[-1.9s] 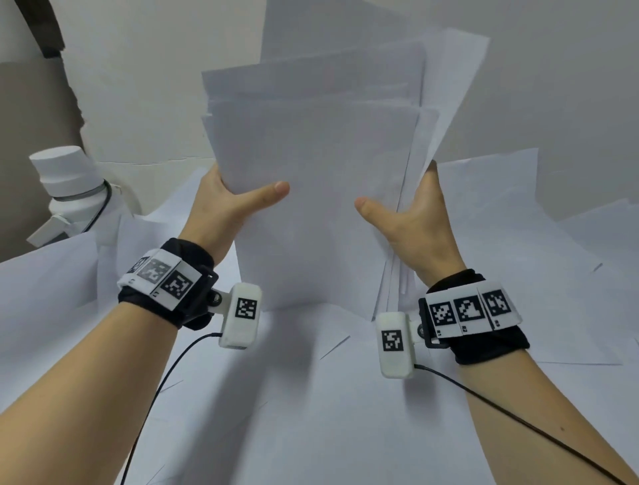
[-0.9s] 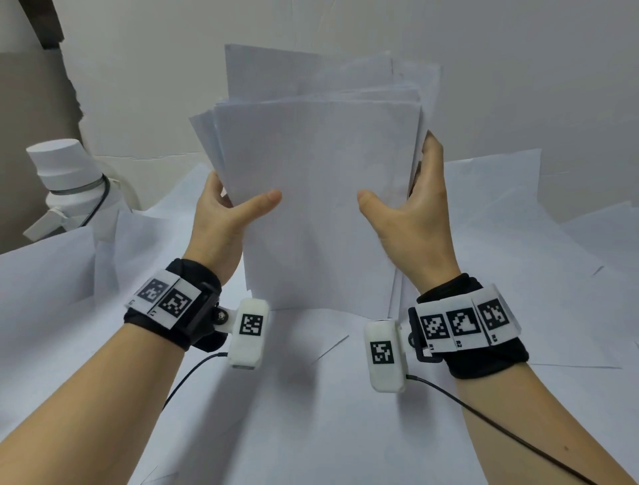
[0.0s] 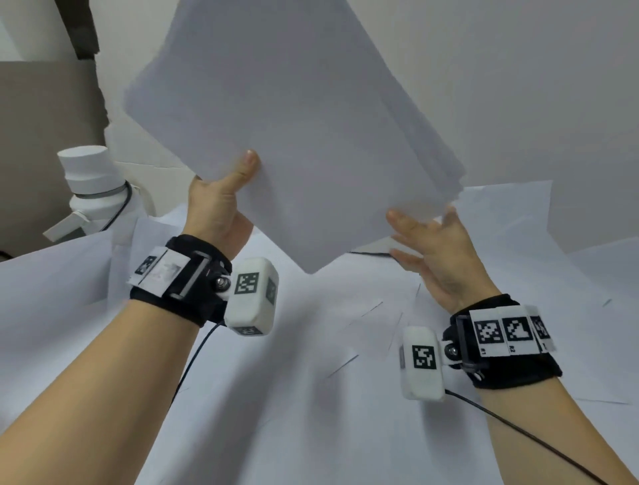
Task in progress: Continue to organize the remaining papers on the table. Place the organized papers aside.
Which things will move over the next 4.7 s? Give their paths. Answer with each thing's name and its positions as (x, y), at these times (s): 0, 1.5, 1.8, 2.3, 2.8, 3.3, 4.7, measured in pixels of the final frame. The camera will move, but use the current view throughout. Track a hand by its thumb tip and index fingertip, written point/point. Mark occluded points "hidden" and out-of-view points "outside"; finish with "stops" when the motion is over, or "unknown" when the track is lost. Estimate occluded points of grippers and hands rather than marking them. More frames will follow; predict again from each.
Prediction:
squared stack of white paper: (300, 130) (321, 255) (326, 257) (329, 254) (327, 254) (328, 253) outside
left hand: (258, 159)/(250, 148) (266, 225)/(230, 173) (258, 233)/(222, 197) (256, 255)/(254, 231) (252, 261)/(257, 248) (259, 268)/(257, 247) outside
right hand: (391, 213)/(411, 197) (409, 233)/(414, 178) (424, 239)/(443, 206) (415, 249)/(447, 201) (416, 235)/(454, 175) (403, 273)/(396, 255) unknown

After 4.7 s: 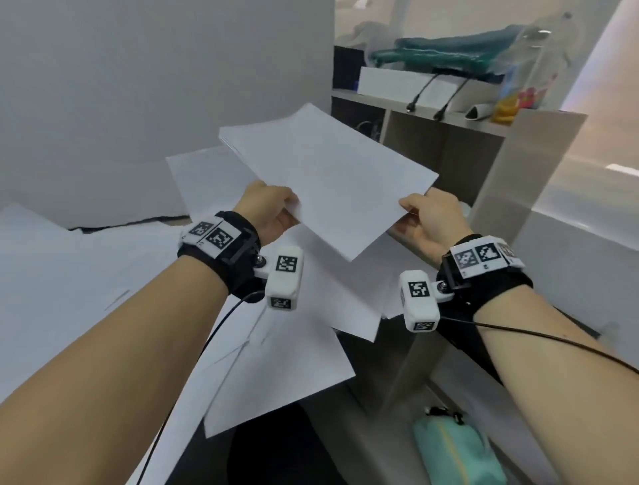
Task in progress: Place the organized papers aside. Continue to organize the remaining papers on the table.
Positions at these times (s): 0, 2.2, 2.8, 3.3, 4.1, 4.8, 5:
squared stack of white paper: (334, 180) (393, 269) (337, 252) stops
loose white paper sheet: hidden (269, 217) (283, 200) (208, 181) hidden hidden hidden
fanned bunch of white papers: hidden hidden hidden hidden (157, 322) (134, 324) (136, 320)
left hand: (294, 204)/(299, 185) (225, 267)/(229, 263) (218, 224)/(223, 233) (86, 140)/(95, 135) (86, 335)/(47, 341) (33, 336)/(11, 336) (48, 316)/(18, 316)
right hand: (399, 207)/(399, 195) (420, 271)/(420, 291) (318, 270)/(320, 286) (292, 236)/(286, 267) (214, 282)/(238, 271) (188, 298)/(217, 297) (209, 288)/(220, 292)

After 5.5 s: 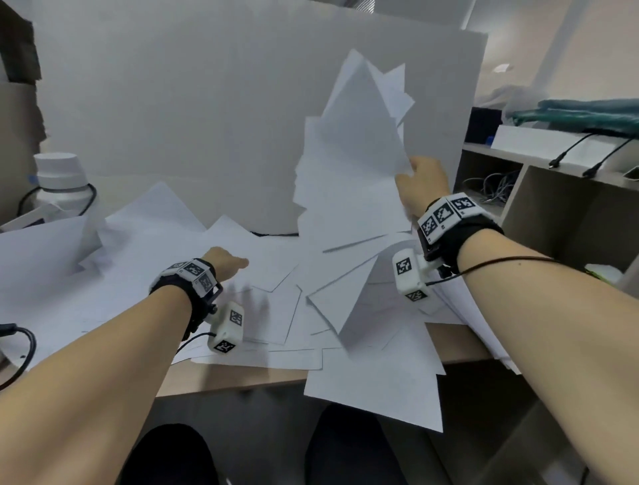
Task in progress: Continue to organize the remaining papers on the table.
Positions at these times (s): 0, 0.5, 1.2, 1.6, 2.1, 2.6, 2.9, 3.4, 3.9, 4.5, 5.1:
fanned bunch of white papers: (354, 190) (326, 225) (300, 270) (304, 295) (299, 263) (295, 278) (296, 289) (297, 279) (303, 298) (304, 257) (300, 270)
left hand: (246, 260)/(232, 266) (269, 225)/(271, 237) (258, 277)/(244, 273) (282, 277)/(261, 290) (256, 267)/(256, 260) (251, 277)/(255, 264) (256, 281)/(255, 281) (250, 282)/(251, 276) (263, 292)/(249, 299) (264, 260)/(262, 249) (263, 269)/(267, 253)
right hand: (404, 177)/(396, 175) (382, 220)/(383, 213) (352, 277)/(354, 274) (341, 286)/(350, 269) (355, 243)/(358, 250) (363, 238)/(363, 236) (368, 253)/(365, 251) (374, 260)/(371, 258) (369, 284)/(362, 283) (392, 255)/(399, 258) (367, 257)/(380, 257)

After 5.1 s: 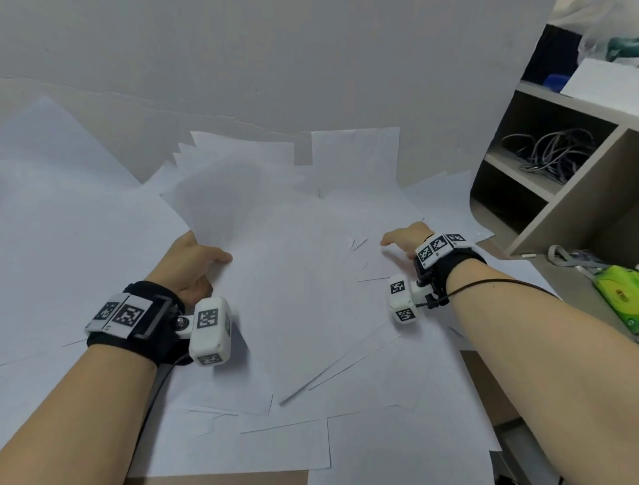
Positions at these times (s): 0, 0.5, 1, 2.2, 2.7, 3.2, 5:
fanned bunch of white papers: (285, 260) (258, 240) (261, 241) (298, 245) (296, 242) (306, 256) (296, 233)
left hand: (229, 261)/(235, 234) (218, 256)/(215, 228) (217, 256)/(212, 231) (251, 260)/(233, 248) (256, 235)/(271, 230) (244, 269)/(245, 255) (251, 266)/(237, 257)
right hand: (380, 243)/(397, 242) (380, 230)/(378, 224) (362, 236)/(379, 235) (454, 136)/(453, 140) (326, 253)/(336, 259) (404, 259)/(402, 268) (471, 298)/(468, 299)

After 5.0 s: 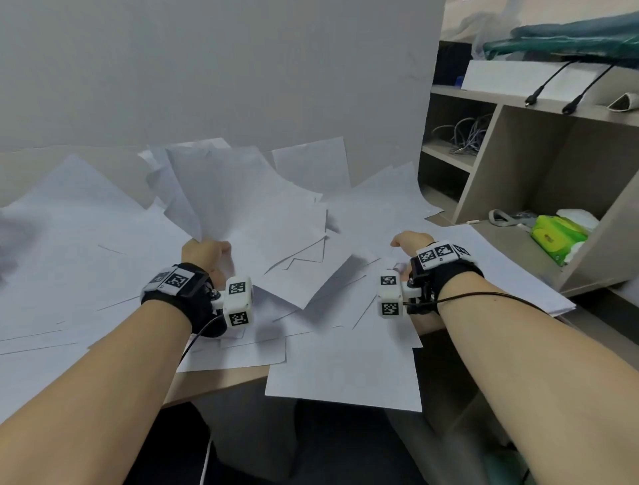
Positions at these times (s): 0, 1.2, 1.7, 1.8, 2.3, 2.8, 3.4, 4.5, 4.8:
fanned bunch of white papers: (260, 220) (240, 229) (254, 242) (259, 248) (292, 224) (271, 261) (262, 272) (248, 267) (248, 270)
left hand: (228, 247)/(218, 243) (218, 263)/(220, 266) (225, 261)/(220, 260) (234, 266)/(231, 263) (226, 244)/(240, 244) (230, 274)/(228, 264) (206, 281)/(210, 263) (206, 280)/(206, 264) (199, 277)/(202, 263)
right hand: (394, 245)/(398, 250) (364, 221)/(369, 219) (406, 123)/(395, 115) (402, 117)/(397, 104) (339, 214)/(352, 213) (336, 238)/(335, 245) (349, 249)/(353, 244) (312, 258)/(316, 257) (306, 252)/(317, 258)

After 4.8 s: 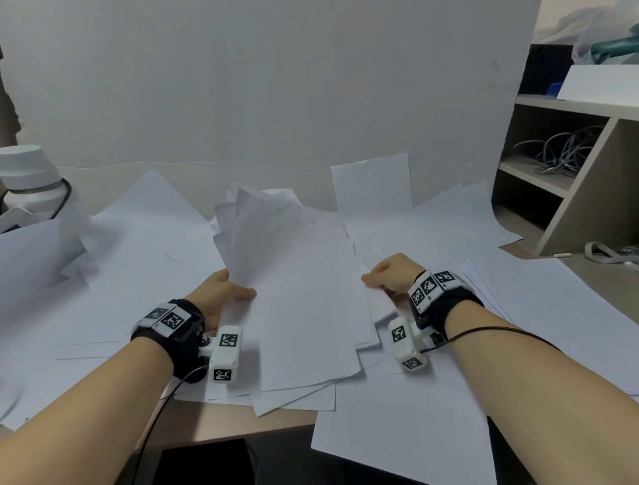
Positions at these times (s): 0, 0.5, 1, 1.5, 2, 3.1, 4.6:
fanned bunch of white papers: (300, 295) (281, 283) (278, 290) (274, 292) (293, 284) (287, 279) (290, 279)
left hand: (251, 298)/(255, 283) (240, 280)/(247, 267) (231, 281)/(238, 274) (227, 285)/(229, 281) (257, 265)/(253, 275) (230, 288)/(232, 293) (245, 273)/(250, 269)
right hand: (362, 280)/(373, 287) (323, 186)/(342, 195) (331, 221)/(339, 217) (361, 155)/(359, 151) (353, 159)/(362, 151) (352, 258)/(355, 260) (351, 216)/(354, 227)

